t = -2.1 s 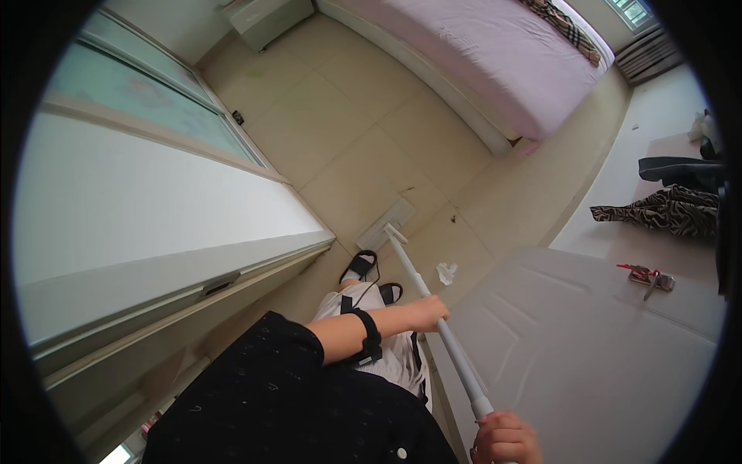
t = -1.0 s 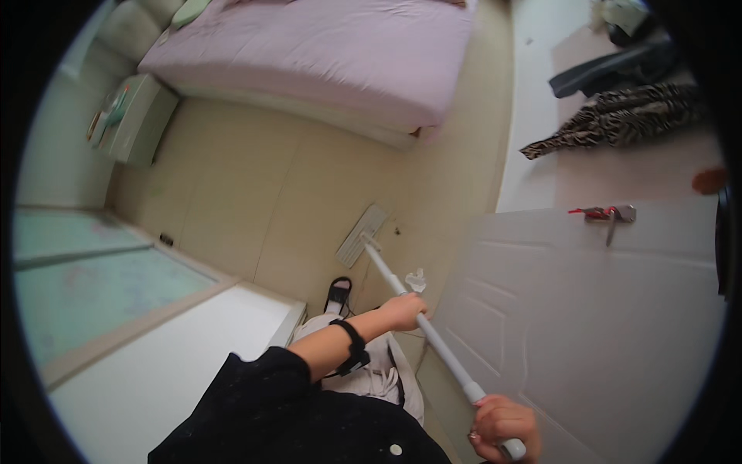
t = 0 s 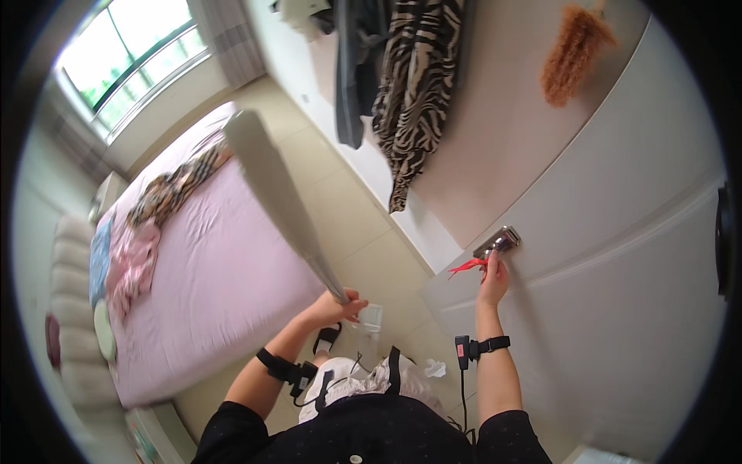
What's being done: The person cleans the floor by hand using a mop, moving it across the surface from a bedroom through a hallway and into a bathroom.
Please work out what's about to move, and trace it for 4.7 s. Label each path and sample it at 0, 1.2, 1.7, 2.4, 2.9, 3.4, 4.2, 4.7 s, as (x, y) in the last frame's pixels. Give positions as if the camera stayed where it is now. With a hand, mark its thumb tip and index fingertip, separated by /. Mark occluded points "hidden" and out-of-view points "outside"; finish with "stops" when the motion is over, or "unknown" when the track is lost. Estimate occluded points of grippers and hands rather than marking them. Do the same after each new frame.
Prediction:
flat mop with grey-white pole: (330, 284) (377, 313) (351, 281) (401, 351) (418, 366) (417, 404) (398, 409) (428, 381)
white panelled door: (586, 290) (515, 449) outside stops
left hand: (354, 308)/(343, 319) (375, 305)/(367, 303) (348, 292)/(342, 286) (366, 355)/(368, 352) (392, 366)/(394, 364) (385, 386)/(389, 391) (372, 384)/(374, 388) (406, 364)/(408, 364)
right hand: (481, 254)/(469, 272) (369, 375)/(415, 385) (294, 321)/(304, 324) (337, 392)/(364, 414) (370, 414)/(371, 435) (373, 460)/outside (339, 457)/outside (370, 409)/(361, 420)

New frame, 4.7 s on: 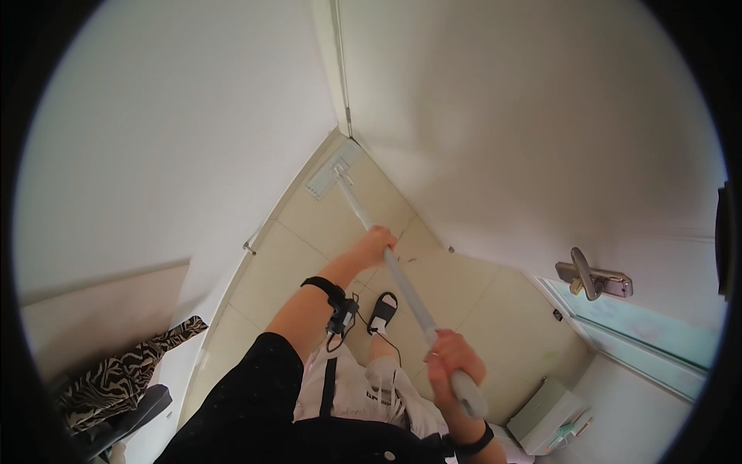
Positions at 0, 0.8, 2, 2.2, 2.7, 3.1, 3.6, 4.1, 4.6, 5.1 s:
flat mop with grey-white pole: (386, 252) (425, 285) (389, 257) (376, 264) (382, 293) (338, 287) (421, 306) (375, 239) (351, 240) (443, 305)
left hand: (378, 258)/(376, 256) (411, 303)/(413, 300) (382, 260)/(379, 258) (375, 261)/(366, 262) (385, 294)/(374, 292) (344, 281)/(337, 281) (426, 307)/(410, 307) (370, 234)/(359, 232) (347, 234)/(338, 237) (430, 312)/(428, 309)
right hand: (420, 364)/(433, 376) (500, 395)/(505, 400) (406, 382)/(418, 382) (385, 395)/(393, 395) (419, 450)/(436, 439) (369, 416)/(389, 417) (490, 442)/(517, 444) (395, 365)/(409, 367) (374, 384)/(385, 380) (515, 405)/(521, 411)

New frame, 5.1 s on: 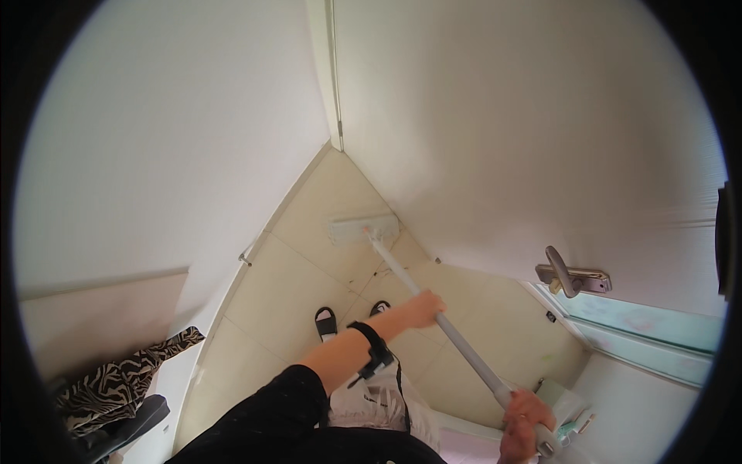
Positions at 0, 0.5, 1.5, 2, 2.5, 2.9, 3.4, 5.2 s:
flat mop with grey-white pole: (436, 313) (393, 297) (301, 368) (447, 354) (396, 299) (462, 351) (423, 376) (543, 334)
white panelled door: (510, 139) (510, 139) (510, 139) (510, 139) (510, 139) (510, 139) (510, 139) (341, 175)
left hand: (423, 321)/(421, 318) (382, 302)/(381, 298) (306, 363)/(299, 364) (441, 345)/(439, 344) (388, 287)/(379, 284) (455, 356)/(452, 351) (406, 369)/(398, 368) (293, 292)/(292, 272)
right hand: (511, 406)/(518, 412) (459, 416)/(463, 420) outside (524, 445)/(542, 444) (432, 418)/(446, 420) (545, 434)/(547, 437) (498, 463)/(512, 458) (639, 359)/(634, 365)

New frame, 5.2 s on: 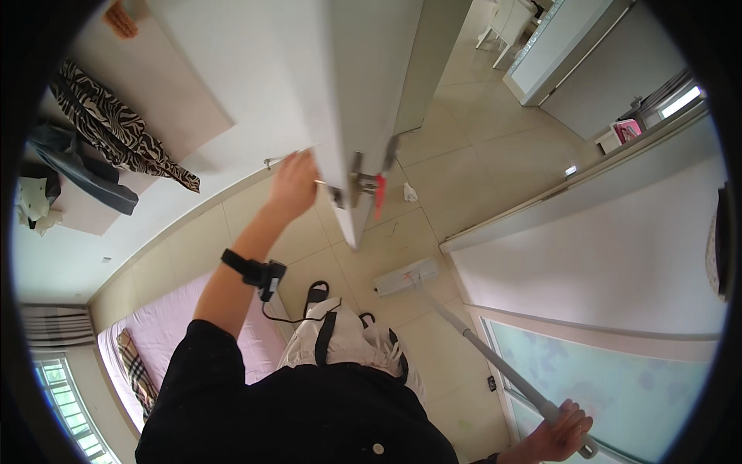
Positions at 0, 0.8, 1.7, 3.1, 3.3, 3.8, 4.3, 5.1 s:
flat mop with grey-white pole: (470, 334) (431, 223) (355, 154) (424, 221) (437, 272) (399, 320) (348, 239) (346, 204)
white panelled door: (362, 99) (296, 92) (290, 80) (311, 87) stops
left hand: (287, 183)/(296, 167) (152, 151)/(162, 148) (197, 177)/(186, 175) (428, 206)/(429, 214) (434, 269)/(442, 276) (389, 323)/(396, 328) (355, 244)/(358, 254) (368, 209)/(365, 211)
right hand: (572, 416)/(564, 426) (601, 249)/(599, 279) (462, 69)/(475, 90) (474, 127)/(466, 110) (514, 171)/(506, 171) (485, 234)/(479, 238) (440, 163)/(433, 154) (441, 118)/(442, 107)

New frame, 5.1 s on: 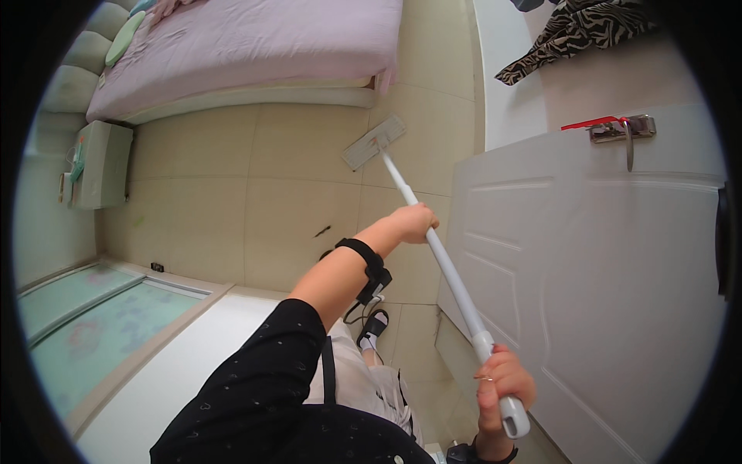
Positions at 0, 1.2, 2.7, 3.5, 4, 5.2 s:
flat mop with grey-white pole: (428, 231) (443, 365) (327, 331) (406, 370) (405, 347) (394, 394)
left hand: (412, 249)/(412, 245) (417, 372)/(421, 368) (331, 328)/(328, 322) (389, 345)/(383, 333) (386, 345)/(388, 334) (365, 382)/(369, 379)
right hand: (464, 401)/(474, 407) (503, 455)/(502, 460) (392, 454)/(404, 458) outside outside outside

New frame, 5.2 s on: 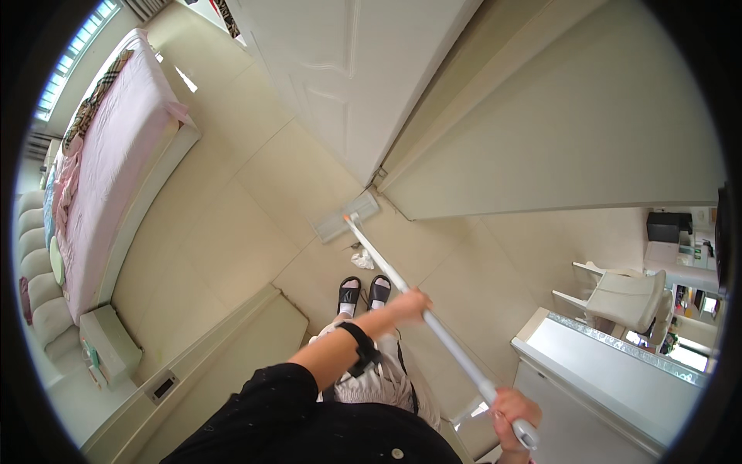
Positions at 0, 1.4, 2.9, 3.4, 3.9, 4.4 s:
flat mop with grey-white pole: (422, 310) (409, 329) (392, 319) (410, 330) (444, 331) (377, 350)
left hand: (408, 325)/(410, 319) (397, 337)/(398, 334) (389, 326)/(387, 322) (400, 331)/(396, 331) (431, 331)/(430, 326) (385, 337)/(382, 337)
right hand: (481, 418)/(485, 422) (467, 438)/(476, 447) (481, 397)/(493, 400) (490, 397)/(501, 397) (543, 395)/(557, 392) (466, 410)/(477, 410)

